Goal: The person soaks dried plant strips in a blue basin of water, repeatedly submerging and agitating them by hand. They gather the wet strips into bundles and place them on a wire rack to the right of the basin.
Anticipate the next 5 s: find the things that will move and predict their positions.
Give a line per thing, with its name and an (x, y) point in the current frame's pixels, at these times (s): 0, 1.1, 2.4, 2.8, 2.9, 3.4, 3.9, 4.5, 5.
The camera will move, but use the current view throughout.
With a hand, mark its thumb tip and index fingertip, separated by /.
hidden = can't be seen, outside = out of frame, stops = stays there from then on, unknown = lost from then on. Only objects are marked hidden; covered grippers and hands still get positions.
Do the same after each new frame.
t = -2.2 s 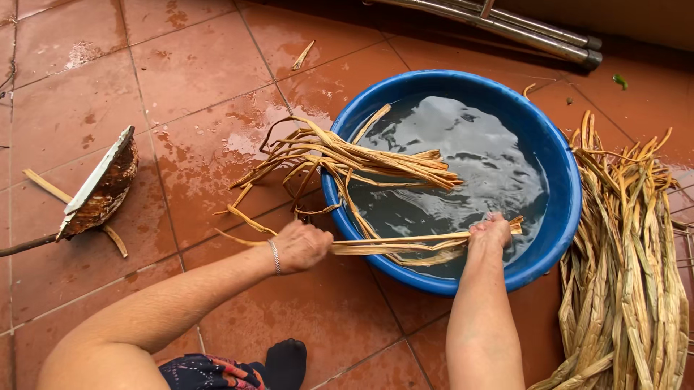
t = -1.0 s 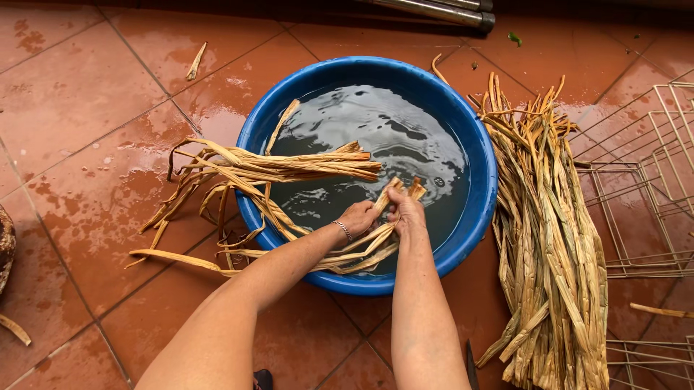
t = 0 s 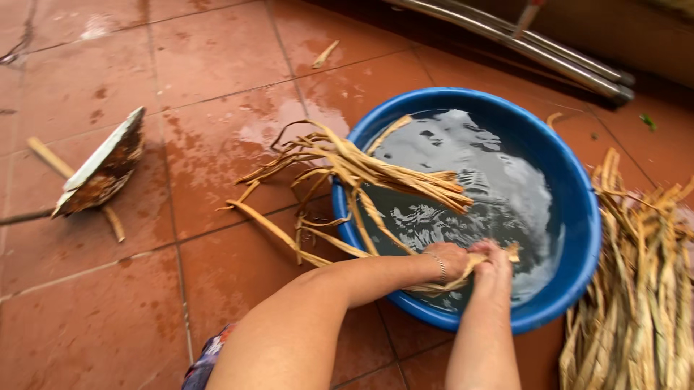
bundle of wet plant strips: (439, 284) (434, 279) hidden hidden (431, 263) (415, 253) (416, 252) (410, 244) (414, 250)
rusty white metal pan with long handle: (106, 165) (106, 165) (92, 145) outside outside hidden hidden hidden hidden
short flat plant strip: (67, 173) (67, 173) hidden hidden (109, 69) (448, 162) (480, 181) (459, 223) (462, 222)
left hand: (468, 269)/(464, 263) (332, 290)/(326, 288) (15, 157)/(8, 151) unknown
right hand: (483, 231)/(488, 232) (517, 242)/(507, 242) unknown

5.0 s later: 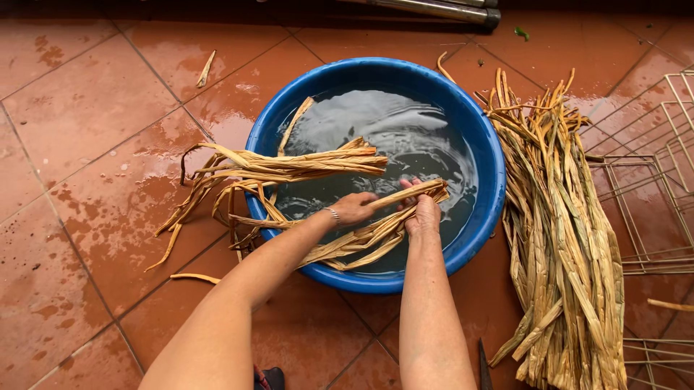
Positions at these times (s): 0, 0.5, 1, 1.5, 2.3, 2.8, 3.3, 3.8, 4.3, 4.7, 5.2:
bundle of wet plant strips: (358, 241) (362, 238) (378, 252) (372, 234) (388, 237) (369, 242) (356, 250) (360, 240) (365, 249) (370, 253) (370, 255)
left hand: (373, 208)/(375, 201) (382, 206)/(378, 206) (413, 209)/(407, 204) (417, 235)/(419, 233) (320, 269)/(321, 266) (267, 224)/(269, 217) (337, 173)/(325, 171) (380, 188)/(374, 188) (392, 193)/(390, 203) (391, 220)/(385, 219) (402, 202)/(402, 203)
right hand: (416, 184)/(415, 179) (411, 181)/(411, 181) (406, 187)/(404, 184) (447, 192)/(436, 192) (453, 197)/(446, 199) (460, 185)/(454, 189) (434, 188)/(441, 190) (421, 179)/(411, 184) (392, 188)/(393, 189) (416, 186)/(412, 192) (405, 187)/(404, 190)

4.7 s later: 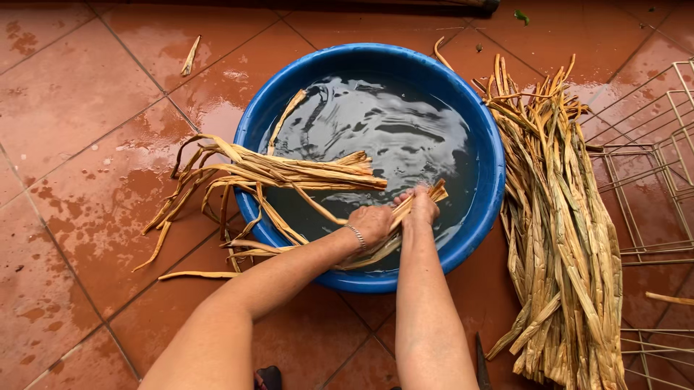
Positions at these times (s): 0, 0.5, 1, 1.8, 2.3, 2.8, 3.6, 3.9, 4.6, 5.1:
bundle of wet plant strips: (369, 251) (368, 253) (355, 251) (345, 247) (328, 250) (331, 245) (352, 244) (357, 241) (363, 245) (344, 248)
left hand: (389, 217)/(383, 216) (400, 199)/(399, 200) (377, 233)/(371, 230) (249, 299)/(242, 299) (130, 269)/(138, 247) (316, 195)/(319, 181) (363, 213)/(359, 209) (382, 186)/(382, 193) (387, 202)/(380, 202) (391, 209)/(387, 209)
right hand: (414, 183)/(410, 188) (403, 184)/(401, 187) (419, 192)/(420, 191) (442, 192)/(436, 195) (403, 183)/(409, 190) (411, 171)/(405, 176) (389, 181)/(390, 181) (386, 184)/(382, 184) (398, 181)/(393, 185) (399, 188)/(400, 187)

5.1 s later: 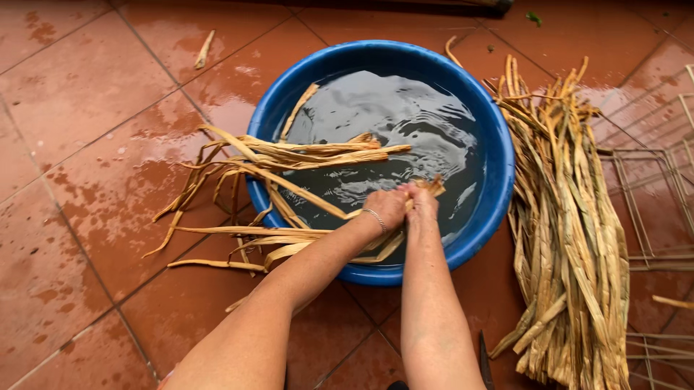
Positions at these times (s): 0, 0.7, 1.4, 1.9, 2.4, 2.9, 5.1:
bundle of wet plant strips: (352, 241) (359, 235) (348, 232) (376, 216) (374, 208) (374, 189) outside
left hand: (401, 203)/(397, 203) (326, 257)/(324, 254) (207, 291)/(202, 290) (191, 210)/(179, 175) (346, 219)/(358, 197) (334, 204)/(339, 192) (309, 200)/(318, 168)
right hand: (409, 183)/(410, 183) (437, 191)/(434, 192) (453, 193)/(450, 192) (491, 164)/(486, 168) (443, 168)/(447, 165) (460, 152)/(462, 150) outside

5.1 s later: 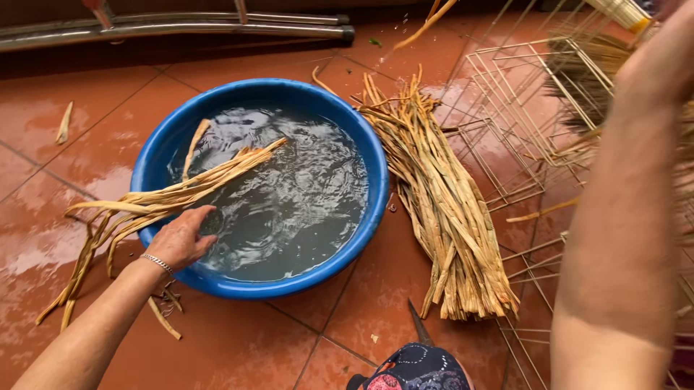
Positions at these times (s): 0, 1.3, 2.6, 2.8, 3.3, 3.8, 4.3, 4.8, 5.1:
bundle of wet plant strips: (466, 5) (458, 178) (452, 165) stops
long pale plant strip: hidden hidden (199, 218) (215, 239) (229, 257) (228, 256) (235, 265) (256, 256) (290, 241)
left hand: (215, 239)/(214, 206) (242, 251)/(249, 236) (278, 212)/(274, 211) (296, 212)/(290, 215) (307, 197)/(308, 205) (299, 198)/(306, 208) (316, 208)/(318, 212) (308, 245)/(306, 244) (281, 247)/(278, 250)
right hand: (575, 10)/(586, 8) (515, 284)/(492, 249) (315, 178)/(310, 179) (307, 190)/(309, 189) (306, 188)/(307, 191) (307, 186)/(300, 191) (310, 198)/(309, 196) (346, 189)/(342, 189) (367, 175)/(363, 173)

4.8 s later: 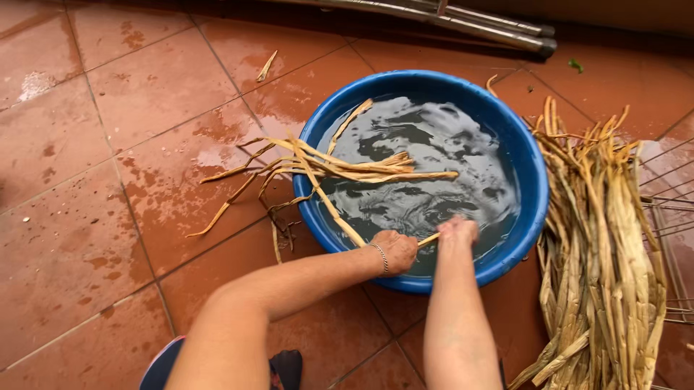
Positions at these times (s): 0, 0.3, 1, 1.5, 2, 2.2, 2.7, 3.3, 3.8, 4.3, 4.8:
long pale plant strip: (356, 238) (391, 240) (418, 232) (402, 251) (386, 246) (382, 224) (359, 252) (355, 284) (364, 283) (379, 274) (373, 277)
thin curled plant strip: hidden hidden hidden hidden hidden hidden (337, 172) (351, 193) (362, 219) (345, 216) (356, 225)
left hand: (412, 253)/(409, 250) (387, 243)/(382, 244) (410, 238)/(403, 242) (370, 269)/(360, 271) (300, 263)/(293, 264) (265, 216)/(260, 220) (333, 198)/(328, 191) (435, 214)/(432, 211) (344, 213)/(344, 201) (413, 198)/(411, 206) (421, 215)/(416, 222)
right hand: (462, 215)/(458, 214) (491, 211)/(488, 207) (441, 210)/(439, 209) (470, 214)/(460, 215) (466, 215)/(463, 212) (479, 212)/(477, 214) (440, 205)/(436, 207) (405, 207)/(413, 218) (455, 199)/(437, 198) (436, 192)/(428, 193) (438, 201)/(434, 201)

